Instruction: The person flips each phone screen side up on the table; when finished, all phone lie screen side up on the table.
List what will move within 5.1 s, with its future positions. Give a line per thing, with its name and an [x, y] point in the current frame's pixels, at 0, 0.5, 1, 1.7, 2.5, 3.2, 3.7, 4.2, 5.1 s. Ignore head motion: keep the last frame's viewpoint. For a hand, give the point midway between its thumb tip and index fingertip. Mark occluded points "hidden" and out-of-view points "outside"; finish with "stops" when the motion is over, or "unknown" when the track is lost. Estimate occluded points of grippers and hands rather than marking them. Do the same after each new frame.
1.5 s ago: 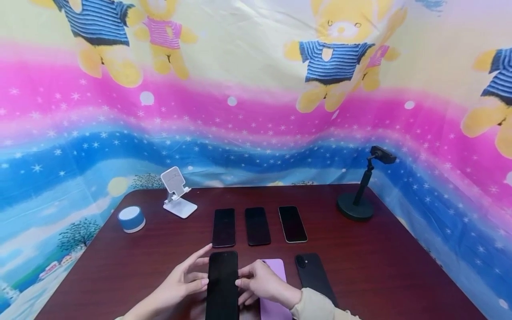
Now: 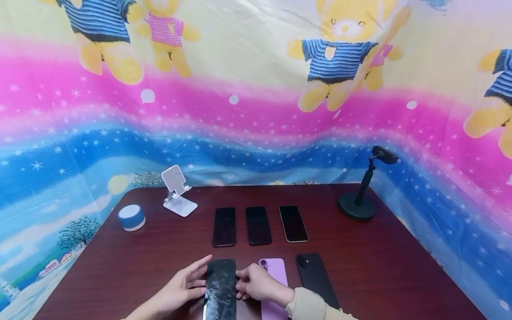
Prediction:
left hand: [207, 271] [209, 274] [207, 270] [243, 258] [260, 254] [257, 261] [255, 259] [259, 257] [264, 257]
right hand: [231, 280] [231, 279] [232, 278] [273, 282] [284, 300] [282, 302] [274, 303] [271, 304] [271, 305]

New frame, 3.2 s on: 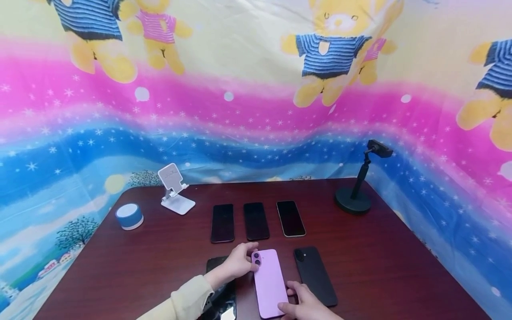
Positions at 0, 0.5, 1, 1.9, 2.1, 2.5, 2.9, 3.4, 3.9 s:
right hand: [280, 296] [272, 297] [269, 297] [269, 299] [268, 300] [266, 303] [263, 293] [263, 273] [264, 274]

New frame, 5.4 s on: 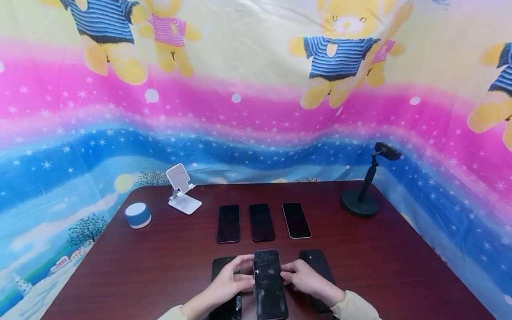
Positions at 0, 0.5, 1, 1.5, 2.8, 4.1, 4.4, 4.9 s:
left hand: [250, 268] [253, 271] [255, 275] [256, 270] [303, 257] [296, 250] stops
right hand: [275, 271] [273, 271] [274, 270] [280, 272] [333, 287] [322, 294] stops

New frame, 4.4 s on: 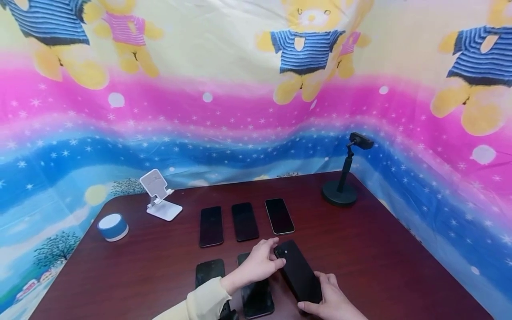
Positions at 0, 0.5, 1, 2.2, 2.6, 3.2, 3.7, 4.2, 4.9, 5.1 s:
left hand: [278, 250] [278, 249] [281, 246] [285, 244] [287, 243] [285, 241] [281, 247] [276, 245] [282, 251] [283, 252]
right hand: [303, 288] [303, 288] [299, 289] [295, 289] [292, 263] [298, 257] [303, 258] stops

